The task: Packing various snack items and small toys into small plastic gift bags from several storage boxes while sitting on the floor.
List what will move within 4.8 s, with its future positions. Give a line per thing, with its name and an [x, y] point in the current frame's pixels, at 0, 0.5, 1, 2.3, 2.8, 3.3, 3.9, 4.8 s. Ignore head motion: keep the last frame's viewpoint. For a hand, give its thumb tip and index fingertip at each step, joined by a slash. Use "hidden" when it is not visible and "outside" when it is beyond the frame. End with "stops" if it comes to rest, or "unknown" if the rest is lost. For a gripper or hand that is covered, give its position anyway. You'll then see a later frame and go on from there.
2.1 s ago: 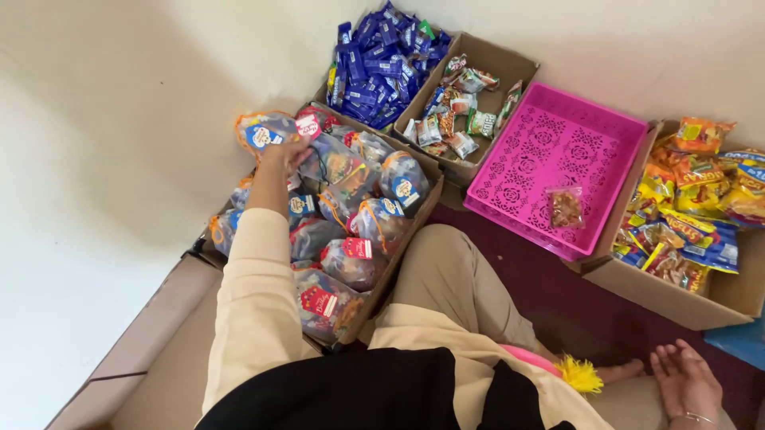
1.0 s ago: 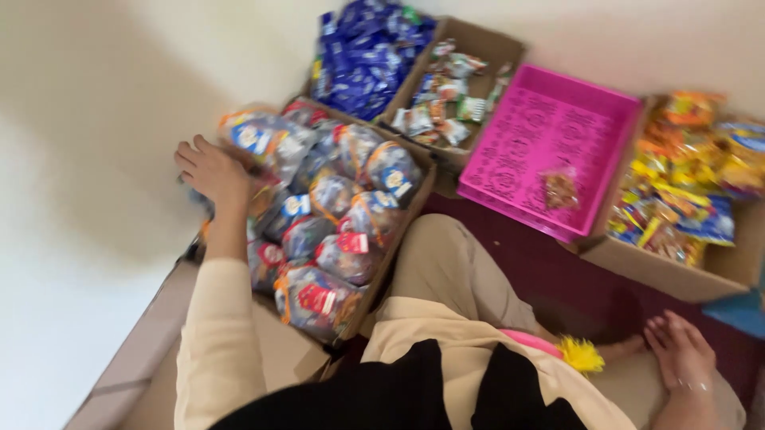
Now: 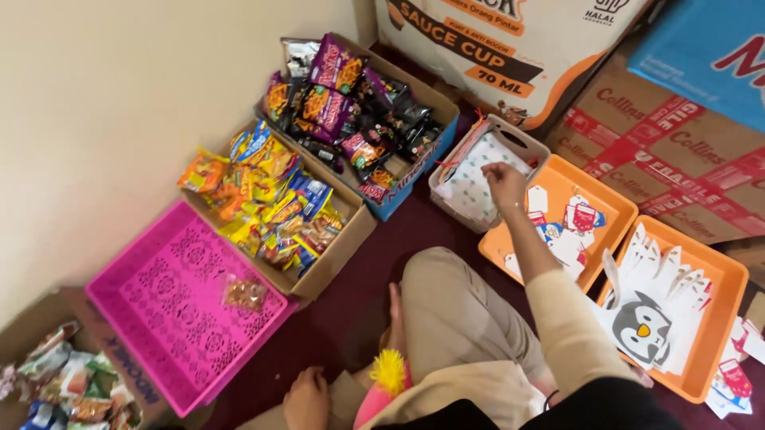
translucent green-patterned drawstring bag: [477, 183] [472, 190] [476, 186] [372, 273] [309, 209] [281, 179] [287, 176] [288, 227]
purple Twistko snack packet: [325, 110] [325, 110] [325, 110] [325, 110] [325, 110] [325, 110] [332, 113] [350, 212]
right hand: [487, 177]/[482, 175] [475, 175]/[469, 167] [494, 161]/[508, 158] [407, 273]/[395, 268] [359, 163]/[358, 150] [275, 123]/[274, 101] [350, 114]/[367, 107] [368, 249]/[379, 181]

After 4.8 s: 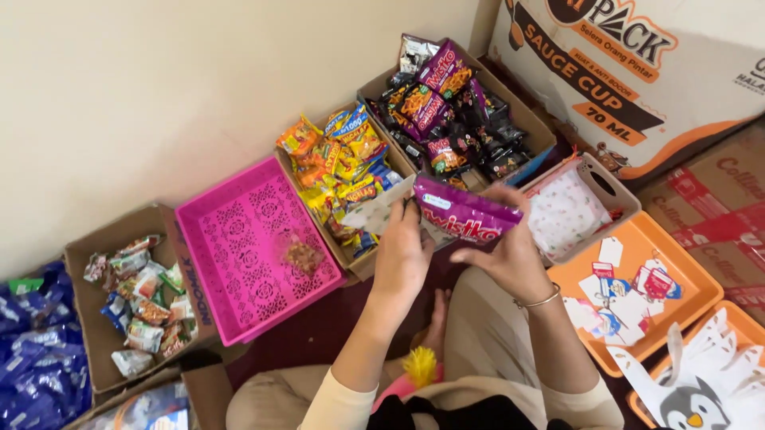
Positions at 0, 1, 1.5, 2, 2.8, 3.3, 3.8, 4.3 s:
translucent green-patterned drawstring bag: [382, 211] [375, 288] [383, 287] [399, 260] [345, 215] [345, 221] [352, 228] [344, 285]
purple Twistko snack packet: [464, 214] [475, 310] [435, 288] [399, 269] [332, 210] [331, 214] [339, 228] hidden
yellow and blue snack packet: [354, 131] [354, 131] [354, 131] [354, 131] [354, 131] [354, 145] [413, 168] [404, 287]
left hand: [427, 241]/[420, 204] [427, 318]/[420, 285] [443, 336]/[444, 308] [384, 293]/[384, 264] [331, 241]/[309, 198] [330, 240]/[312, 204] [343, 250]/[325, 211] [394, 317]/[387, 278]
right hand: [455, 254]/[487, 191] [472, 320]/[495, 309] [437, 310]/[443, 306] [434, 255]/[439, 258] [361, 161]/[354, 139] [365, 163]/[360, 135] [387, 194]/[409, 160] [410, 312]/[418, 296]

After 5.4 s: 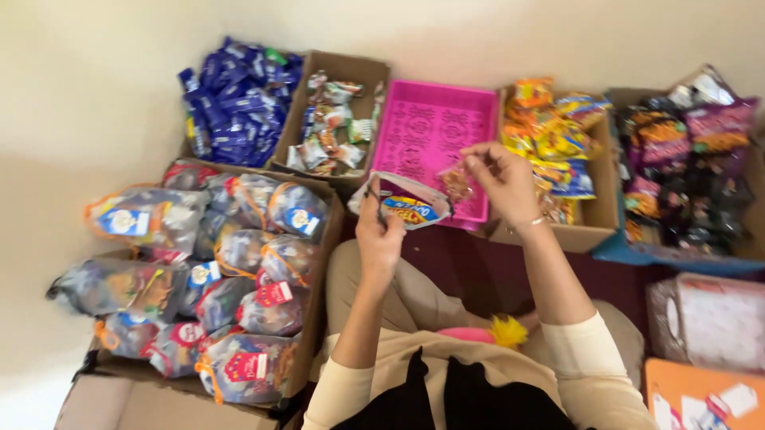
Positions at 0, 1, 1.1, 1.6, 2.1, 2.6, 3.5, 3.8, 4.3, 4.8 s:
translucent green-patterned drawstring bag: [404, 201] [258, 168] [259, 166] [274, 158] [334, 140] [363, 167] [218, 165] [222, 158] [227, 155] [264, 151]
yellow and blue snack packet: [406, 210] [268, 181] [271, 179] [295, 170] hidden hidden [261, 168] [263, 164] [264, 162] [305, 157]
small white and orange snack packet: hidden [316, 145] [317, 143] [322, 109] [356, 145] [400, 183] [221, 164] [224, 156] [227, 152] [271, 147]
blue Goriorio cookie packet: hidden hidden hidden hidden hidden hidden [251, 99] [251, 99] [252, 108] [327, 103]
left hand: [391, 223]/[376, 179] [243, 186]/[218, 158] [245, 182]/[221, 156] [274, 178]/[248, 140] [348, 174]/[342, 127] [394, 203]/[394, 159] [216, 189]/[186, 156] [220, 181]/[195, 149] [224, 177]/[201, 143] [266, 170]/[242, 128]
right hand: [467, 165]/[461, 156] [305, 173]/[303, 156] [306, 173]/[305, 158] [328, 123]/[338, 115] [373, 163]/[357, 158] [405, 195]/[403, 170] [277, 135]/[270, 118] [256, 131]/[246, 116] [271, 127]/[263, 117] [343, 113]/[342, 95]

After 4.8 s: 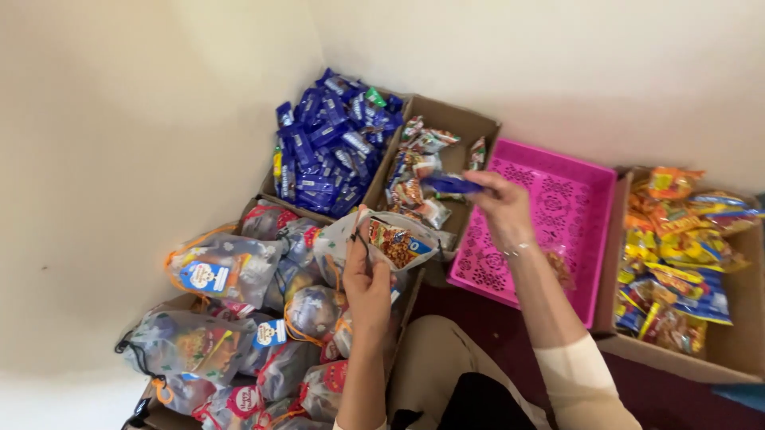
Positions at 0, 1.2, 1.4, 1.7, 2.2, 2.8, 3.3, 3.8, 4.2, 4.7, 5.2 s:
translucent green-patterned drawstring bag: [382, 245] [633, 345] [712, 374] outside outside outside outside outside outside outside outside
blue Goriorio cookie packet: [452, 184] [714, 410] outside outside outside outside hidden hidden hidden hidden hidden
left hand: [381, 267]/[364, 217] outside [761, 425]/outside outside outside outside [747, 370]/[745, 367] outside outside outside outside
right hand: [467, 197]/[469, 176] [704, 425]/[713, 407] outside outside outside outside outside outside outside outside outside

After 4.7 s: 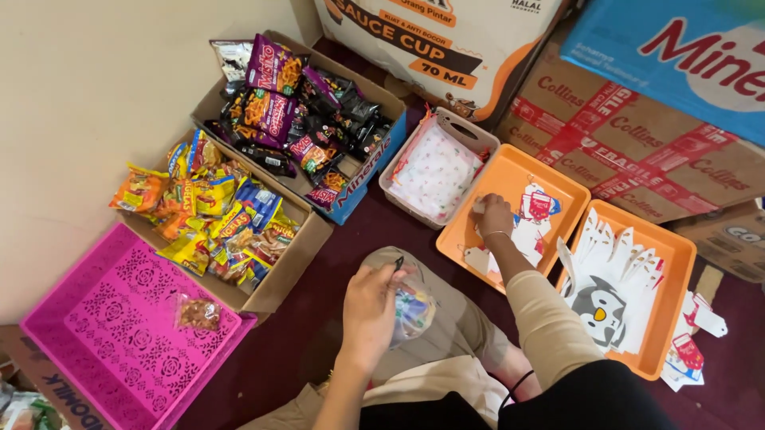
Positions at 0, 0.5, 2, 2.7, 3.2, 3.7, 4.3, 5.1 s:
translucent green-patterned drawstring bag: [410, 312] [409, 307] [409, 332] [406, 325] [405, 323] [388, 299] [408, 336] [381, 370]
blue and white gift tag: [483, 219] [473, 231] [419, 275] [391, 277] hidden hidden [392, 376] [380, 385]
left hand: [404, 275]/[412, 273] [401, 270]/[413, 274] [406, 287]/[414, 291] [416, 296]/[408, 295] [413, 299]/[408, 290] [374, 314]/[368, 315] [404, 332]/[397, 322] [357, 336]/[352, 334]
right hand: [475, 213]/[484, 202] [480, 216]/[484, 217] [450, 261]/[441, 235] [416, 286]/[405, 270] [441, 272]/[413, 280] [470, 245]/[456, 252] [371, 287]/[382, 294] [383, 332]/[380, 307]

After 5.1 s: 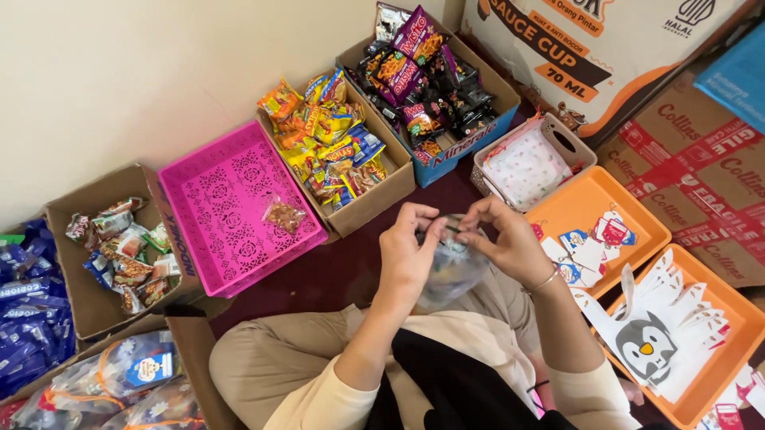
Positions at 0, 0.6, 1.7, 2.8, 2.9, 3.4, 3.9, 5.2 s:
translucent green-patterned drawstring bag: [451, 265] [452, 262] [445, 228] [366, 263] [329, 267] outside outside outside
blue and white gift tag: [446, 276] [436, 279] [433, 265] [391, 256] [349, 260] outside outside outside
left hand: [446, 224]/[441, 223] [456, 233]/[458, 232] [440, 243]/[450, 215] [371, 244]/[349, 239] [319, 255]/[300, 250] outside outside outside
right hand: [458, 241]/[464, 219] [463, 235]/[460, 233] [502, 196]/[497, 198] [417, 249]/[417, 231] [409, 224]/[409, 215] [389, 240]/[387, 235] [391, 245]/[393, 241] [396, 244]/[396, 239]

